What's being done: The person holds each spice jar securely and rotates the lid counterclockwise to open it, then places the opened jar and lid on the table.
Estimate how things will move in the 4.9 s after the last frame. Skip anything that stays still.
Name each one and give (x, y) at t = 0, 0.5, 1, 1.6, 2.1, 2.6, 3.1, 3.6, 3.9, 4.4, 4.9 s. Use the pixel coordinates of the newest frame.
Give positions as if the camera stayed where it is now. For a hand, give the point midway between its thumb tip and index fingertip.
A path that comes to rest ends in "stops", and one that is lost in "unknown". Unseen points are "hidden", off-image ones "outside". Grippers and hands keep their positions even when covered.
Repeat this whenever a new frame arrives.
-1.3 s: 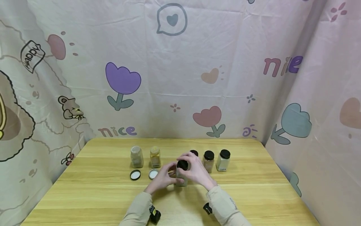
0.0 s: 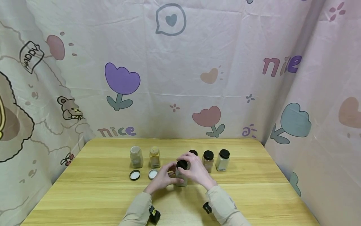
glass jar of gray spice: (181, 176) (181, 176) (181, 176) (181, 176) (180, 173) (177, 165) (176, 161) (174, 158) stops
black lid with white liner: (182, 164) (182, 164) (182, 164) (182, 164) (186, 160) (186, 161) (182, 171) (181, 172) (180, 173) (175, 176) (174, 176)
left hand: (179, 176) (179, 176) (179, 176) (179, 176) (178, 172) (174, 164) (170, 159) (167, 158) (162, 159) (157, 160) (157, 162)
right hand: (174, 166) (173, 165) (173, 164) (174, 166) (179, 160) (179, 163) (177, 174) (177, 176) (175, 176) (170, 177) (169, 177)

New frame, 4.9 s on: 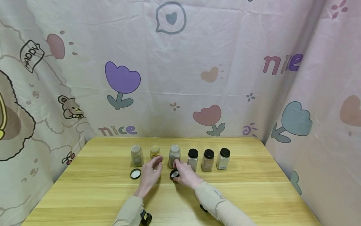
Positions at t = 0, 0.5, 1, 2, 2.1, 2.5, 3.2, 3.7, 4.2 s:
glass jar of white spice: (192, 161) (192, 161) (192, 161) (191, 164) (192, 165) (190, 172) (189, 176) stops
black lid with white liner: (193, 153) (193, 153) (193, 153) (192, 156) (192, 157) (190, 163) (190, 167) stops
left hand: (158, 161) (158, 162) (158, 161) (161, 162) (163, 163) (176, 162) (189, 169) stops
right hand: (170, 176) (172, 172) (184, 151) (187, 161) (187, 163) (185, 172) (185, 176) stops

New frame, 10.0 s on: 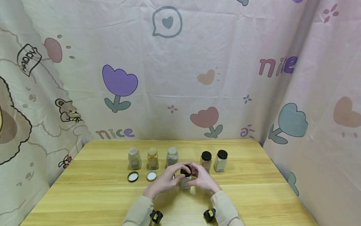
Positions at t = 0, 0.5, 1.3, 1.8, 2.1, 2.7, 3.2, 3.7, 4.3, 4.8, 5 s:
left hand: (184, 177) (185, 176) (186, 176) (186, 174) (186, 175) (187, 174) (186, 173) (184, 174) (185, 174) (187, 173) (187, 170)

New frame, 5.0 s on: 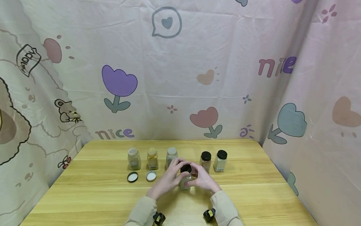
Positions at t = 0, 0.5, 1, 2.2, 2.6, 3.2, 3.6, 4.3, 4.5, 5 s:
glass jar of white spice: (186, 180) (187, 179) (188, 178) (189, 173) (189, 168) (188, 161) stops
black lid with white liner: (186, 169) (181, 165) (178, 168) (175, 178) (177, 180) (181, 181) (182, 180) (187, 178) stops
left hand: (186, 170) (182, 164) (179, 171) (175, 180) (176, 183) (179, 183) (180, 182) (184, 180) stops
right hand: (180, 178) (181, 181) (183, 180) (185, 174) (184, 167) (187, 159) (190, 157) (202, 148) (208, 147) (207, 149)

